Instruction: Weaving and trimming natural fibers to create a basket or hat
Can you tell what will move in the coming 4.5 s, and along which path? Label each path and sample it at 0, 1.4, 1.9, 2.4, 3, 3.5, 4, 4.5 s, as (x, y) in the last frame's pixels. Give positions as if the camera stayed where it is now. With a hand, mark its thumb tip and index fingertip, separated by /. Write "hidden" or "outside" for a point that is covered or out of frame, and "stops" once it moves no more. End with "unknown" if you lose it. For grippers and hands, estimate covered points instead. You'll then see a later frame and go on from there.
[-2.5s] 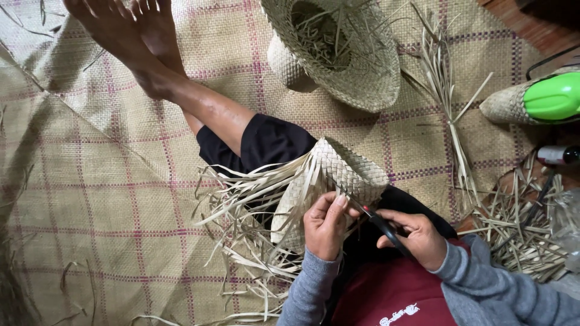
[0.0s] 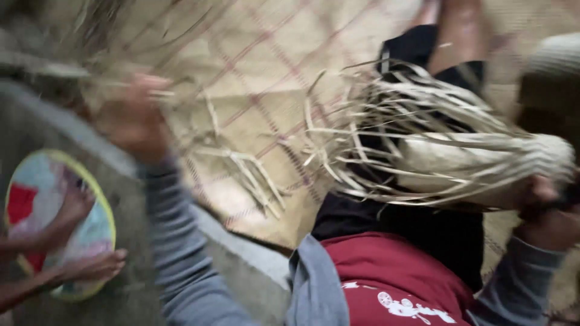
woven straw basket with loose strands: (485, 169) hidden hidden (478, 144) (474, 156) (458, 160) (496, 166) (498, 181)
black-handled scissors: (557, 205) hidden hidden hidden (557, 186) (566, 200) (554, 185) outside
bunch of trimmed fiber strips: (140, 89) (137, 74) (221, 146) (220, 151) (220, 151) hidden hidden hidden
left hand: (143, 96)/(139, 81) (190, 113)/(199, 108) (273, 170)/(271, 166) (292, 171)/(286, 156) (354, 95)/(346, 93) (350, 78)/(347, 68) (505, 165)/(498, 159) (495, 151)/(474, 159)

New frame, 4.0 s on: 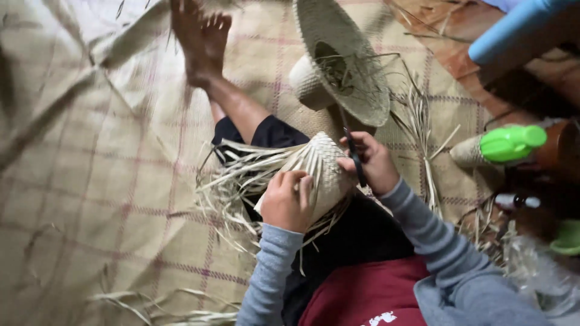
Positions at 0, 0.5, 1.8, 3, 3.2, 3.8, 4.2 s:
woven straw basket with loose strands: (313, 177) (327, 180) (313, 184) (321, 183) (322, 181) (330, 175) (332, 173)
black-handled scissors: (353, 152) (350, 130) (363, 178) (369, 228) (366, 223) (366, 210) (361, 221)
bunch of trimmed fiber strips: hidden hidden (344, 226) (341, 227) (340, 225) (344, 220) (329, 199)
left hand: (309, 178)/(304, 177) (301, 170)/(304, 180) (337, 200)/(346, 206) (336, 197)/(342, 203) (337, 196)/(343, 202) (336, 190)/(343, 196) (334, 184)/(337, 192)
right hand: (337, 163)/(346, 138) (339, 149)/(340, 133) (351, 191)/(352, 174) (384, 249)/(358, 234) (387, 240)/(355, 232) (382, 220)/(354, 221) (361, 238)/(348, 216)

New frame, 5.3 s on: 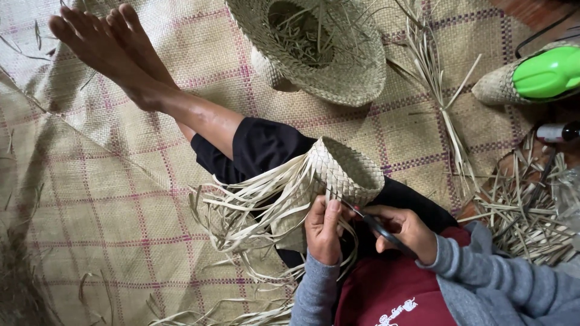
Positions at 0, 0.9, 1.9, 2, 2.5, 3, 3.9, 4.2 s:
black-handled scissors: (372, 223) (371, 227) (369, 228) (370, 229) (370, 231) (371, 228) (372, 222) (392, 223)
right hand: (374, 250)/(364, 214) (373, 258)/(362, 220) (366, 258)/(361, 223) (366, 258)/(361, 224) (367, 257)/(362, 225) (367, 254)/(363, 224) (372, 244)/(364, 219) (376, 250)/(379, 207)

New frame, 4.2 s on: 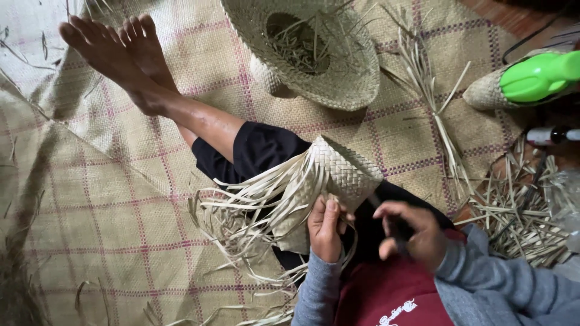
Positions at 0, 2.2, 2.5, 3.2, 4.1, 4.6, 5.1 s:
woven straw basket with loose strands: (328, 184) hidden (339, 113) (307, 242) (318, 224) (327, 221) (335, 215)
black-handled scissors: (391, 225) hidden hidden (381, 185) (388, 211) (393, 223) (427, 235)
bunch of trimmed fiber strips: (350, 234) (251, 324) outside hidden hidden hidden hidden
left hand: (330, 202)/(339, 206) (280, 302)/(274, 293) outside/(236, 312) (289, 286)/(293, 275) (337, 256)/(324, 228) (340, 239)/(341, 232) (352, 234)/(350, 235)

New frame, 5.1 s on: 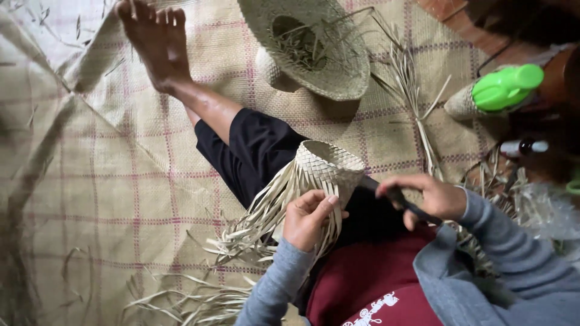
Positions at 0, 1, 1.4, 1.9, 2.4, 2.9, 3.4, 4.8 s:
black-handled scissors: (401, 200) (376, 202) (372, 208) (370, 210) (372, 211) (369, 211) stops
left hand: (335, 198)/(333, 201) (348, 196)/(344, 200) (337, 196)/(335, 200) (343, 193)/(343, 197) (340, 199)/(341, 199) (341, 197)/(340, 200) (340, 198)/(342, 201) (340, 203)/(342, 205)
right hand: (401, 235)/(378, 193) (402, 211)/(370, 217) (380, 234)/(361, 207) (379, 241)/(363, 206) (390, 234)/(363, 212) (375, 241)/(364, 209) (375, 241)/(363, 210) (375, 246)/(364, 216)

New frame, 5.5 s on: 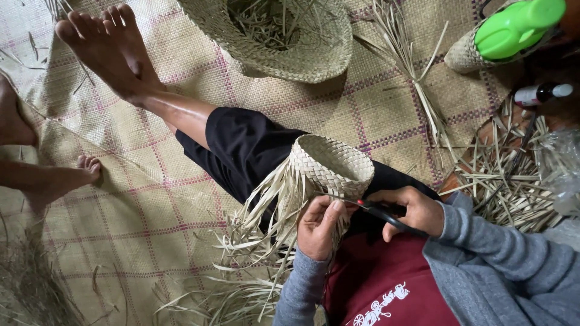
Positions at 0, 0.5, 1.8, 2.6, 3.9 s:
woven straw basket with loose strands: (326, 177) (325, 177) (321, 175) (314, 206) (322, 177)
black-handled scissors: (372, 208) (371, 207) (399, 159) (351, 157) hidden
bunch of trimmed fiber strips: (340, 228) (339, 228) (333, 227) (218, 322) (271, 296)
left hand: (338, 204)/(341, 202) (338, 204)/(342, 202) (329, 199)/(335, 199) outside (292, 291)/(284, 288)
right hand: (380, 244)/(366, 207) (385, 240)/(373, 207) (375, 190)/(380, 141) (343, 169)/(336, 150) (328, 145)/(318, 127)

